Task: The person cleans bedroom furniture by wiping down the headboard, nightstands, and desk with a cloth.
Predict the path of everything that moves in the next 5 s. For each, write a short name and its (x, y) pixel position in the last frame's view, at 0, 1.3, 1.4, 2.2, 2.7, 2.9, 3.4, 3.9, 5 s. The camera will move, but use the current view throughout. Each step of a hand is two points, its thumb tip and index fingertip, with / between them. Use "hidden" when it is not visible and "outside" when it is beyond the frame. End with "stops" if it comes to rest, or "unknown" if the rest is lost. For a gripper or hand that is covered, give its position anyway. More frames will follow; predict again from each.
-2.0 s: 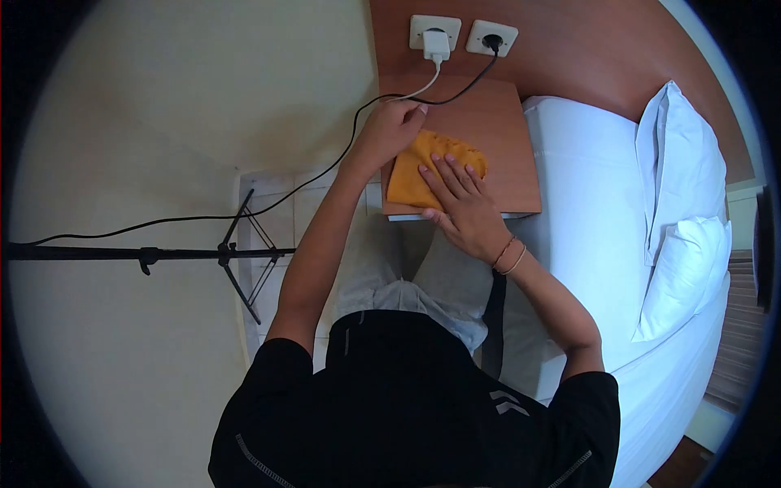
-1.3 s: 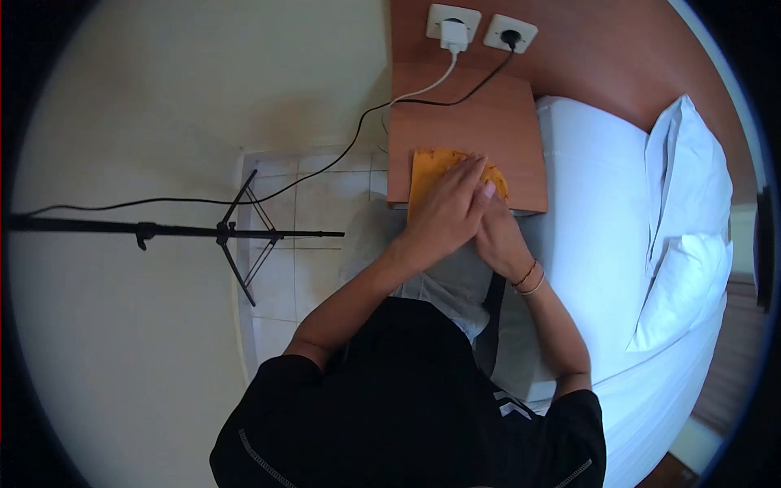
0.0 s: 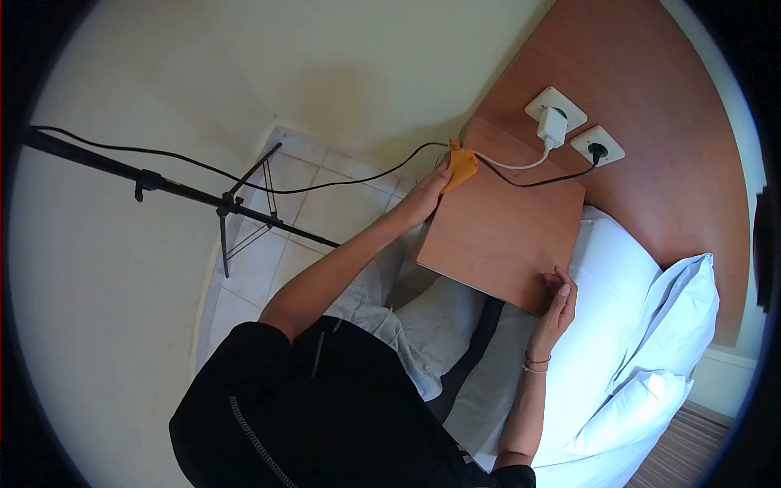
orange cleaning cloth: (461, 167) (460, 137) (456, 146) (415, 234) (436, 203) (444, 174) (469, 121) (426, 207) (410, 244)
left hand: (449, 167)/(455, 153) (453, 141)/(467, 156) (449, 150)/(465, 163) (411, 256)/(422, 247) (428, 215)/(444, 198) (444, 187)/(459, 168) (464, 131)/(478, 122) (421, 225)/(442, 211) (423, 270)/(426, 243)
right hand: (568, 285)/(556, 270) (566, 282)/(554, 268) (566, 283)/(553, 268) (562, 283)/(546, 269) (558, 284)/(544, 268) (557, 283)/(542, 268) (555, 278)/(542, 267) (553, 278)/(544, 265) (573, 290)/(549, 268)

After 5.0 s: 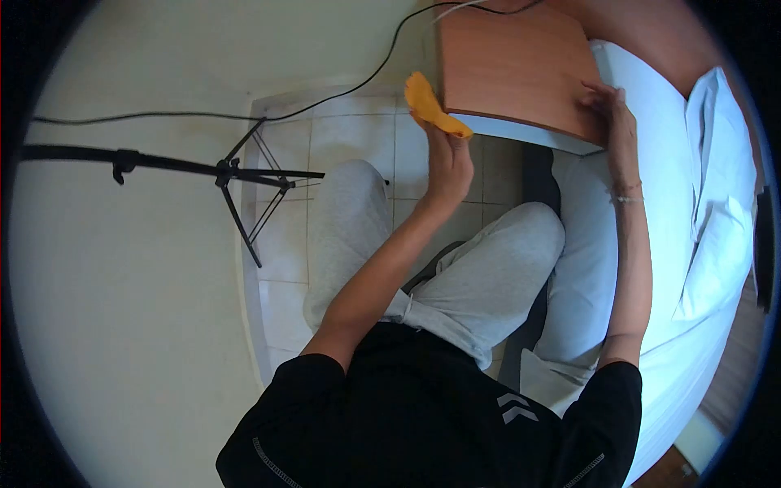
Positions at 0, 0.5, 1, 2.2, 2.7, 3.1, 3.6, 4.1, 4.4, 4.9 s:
orange cleaning cloth: (430, 107) (435, 109) (429, 115) (439, 109) (434, 142) (443, 115) (446, 115) (446, 145) (482, 178) (579, 136)
left hand: (456, 124)/(446, 105) (466, 136)/(447, 103) (460, 144)/(452, 115) (438, 130)/(445, 118) (435, 143)/(439, 139) (437, 113)/(436, 95) (440, 109)/(441, 95) (424, 130)/(430, 126) (433, 162)/(436, 144) (448, 91)/(458, 67)
right hand: (620, 89)/(585, 85) (618, 89)/(583, 86) (617, 89)/(582, 88) (584, 109)/(576, 94) (555, 163)/(559, 146) (510, 172)/(506, 161) (477, 156)/(474, 144) (454, 152)/(461, 137) (516, 166)/(508, 160) (554, 156)/(588, 158)

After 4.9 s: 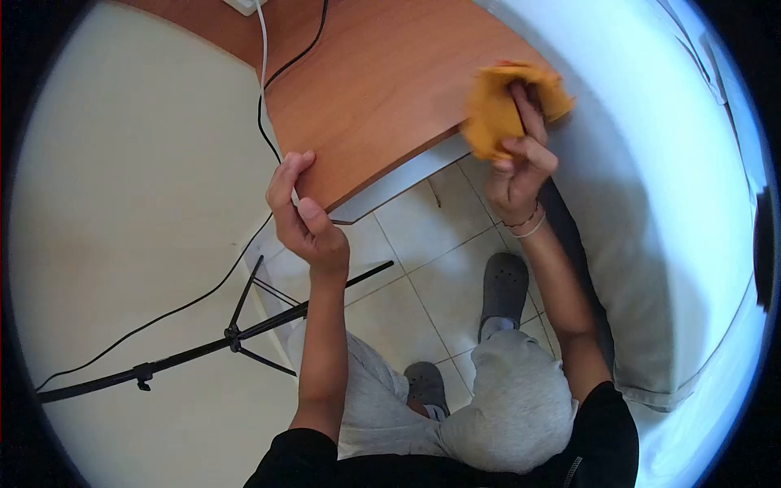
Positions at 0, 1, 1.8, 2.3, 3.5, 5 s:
orange cleaning cloth: (506, 106) (343, 218) (539, 100) (540, 114) (493, 141) hidden
left hand: (296, 206)/(299, 162) (317, 243)/(264, 174) (311, 214)/(291, 171) (314, 211)/(293, 174) (302, 218)/(296, 177) (284, 221)/(295, 180)
right hand: (495, 161)/(540, 125) (356, 263)/(346, 215) (509, 136)/(549, 101) (518, 145)/(549, 115) (455, 183)/(463, 151) (466, 120)/(475, 108)

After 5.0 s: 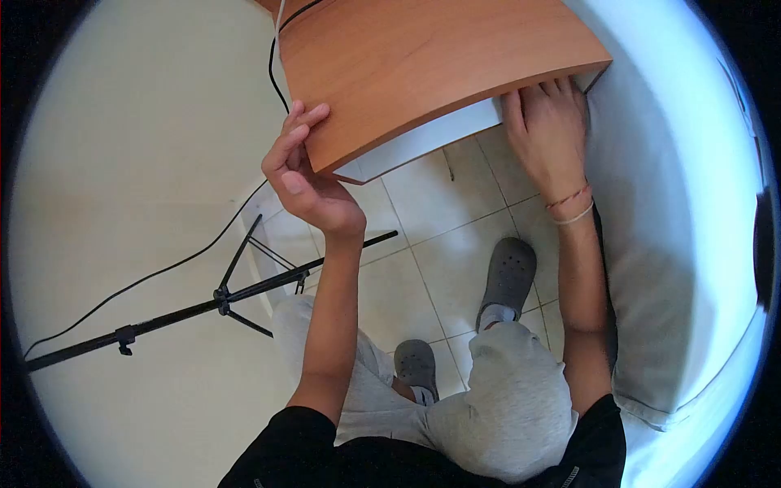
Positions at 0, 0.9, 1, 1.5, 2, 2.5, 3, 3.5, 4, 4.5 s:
orange cleaning cloth: hidden hidden hidden (352, 171) (371, 153) (373, 157) (375, 160) (385, 180) (395, 188) (410, 165)
left hand: (286, 172)/(303, 127) (294, 157)/(296, 126) (295, 158)/(297, 126) (284, 176)/(301, 138) (282, 186)/(299, 139) (290, 182)/(308, 132) (286, 181)/(307, 134) (290, 180)/(307, 134) (294, 186)/(310, 138) (299, 177)/(311, 137)
right hand: (504, 87)/(514, 78) (349, 127)/(336, 96) (339, 146)/(325, 119) (358, 190)/(338, 162) (326, 245)/(321, 149) (321, 235)/(310, 139) (353, 236)/(355, 139) (448, 125)/(338, 136) (496, 115)/(361, 152) (518, 91)/(415, 72)

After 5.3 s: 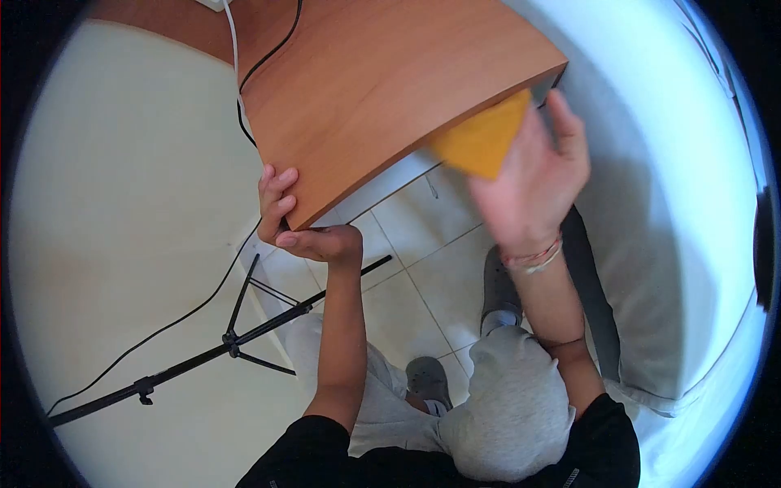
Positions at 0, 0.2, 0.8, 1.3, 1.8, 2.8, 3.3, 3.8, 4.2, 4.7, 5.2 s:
orange cleaning cloth: (486, 137) (514, 124) (519, 122) (474, 182) (499, 123) hidden hidden (552, 103) (551, 109) (537, 105) (524, 101)
left hand: (280, 238)/(289, 199) (281, 237)/(290, 199) (373, 272)/(369, 261) (448, 253)/(452, 197) (487, 93)/(474, 89) (487, 98)/(478, 94) (541, 98)/(529, 83) (562, 134)/(531, 83) (564, 153)/(524, 94) (551, 114)/(515, 62) (562, 143)/(508, 91)
right hand: (558, 98)/(501, 57) (567, 107)/(534, 69) (558, 99)/(529, 69) (533, 169)/(521, 143) (533, 172)/(508, 163) (503, 181)/(485, 178) (475, 198)/(459, 195) (466, 227)/(459, 214) (490, 238)/(483, 239) (468, 249)/(462, 251) (471, 249)/(464, 250)

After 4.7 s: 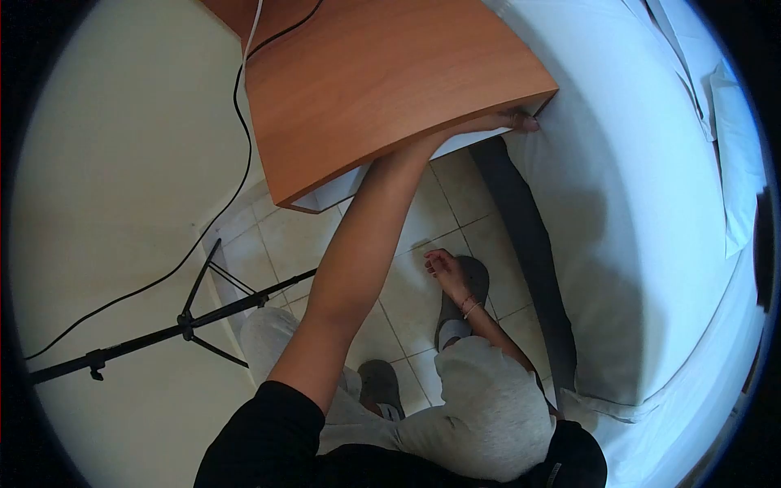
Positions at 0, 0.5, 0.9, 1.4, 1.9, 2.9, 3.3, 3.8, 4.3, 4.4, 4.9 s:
orange cleaning cloth: (522, 123) (510, 118) (519, 124) (533, 142) (438, 231) hidden hidden hidden hidden hidden hidden
left hand: (533, 134)/(507, 83) (540, 160)/(496, 108) (521, 152)/(500, 111) (504, 173)/(512, 130) (402, 226)/(423, 215) (271, 172)/(291, 139) (272, 173)/(292, 149) (276, 171)/(294, 154) stops
right hand: (431, 256)/(425, 257) (433, 256)/(426, 257) (433, 260)/(426, 260) (431, 262)/(428, 259) (495, 217)/(454, 212) (418, 99)/(421, 70) (415, 58)/(421, 34) (387, 67)/(390, 45) (361, 84)/(360, 62) (358, 85)/(356, 64) (341, 174)/(327, 157)

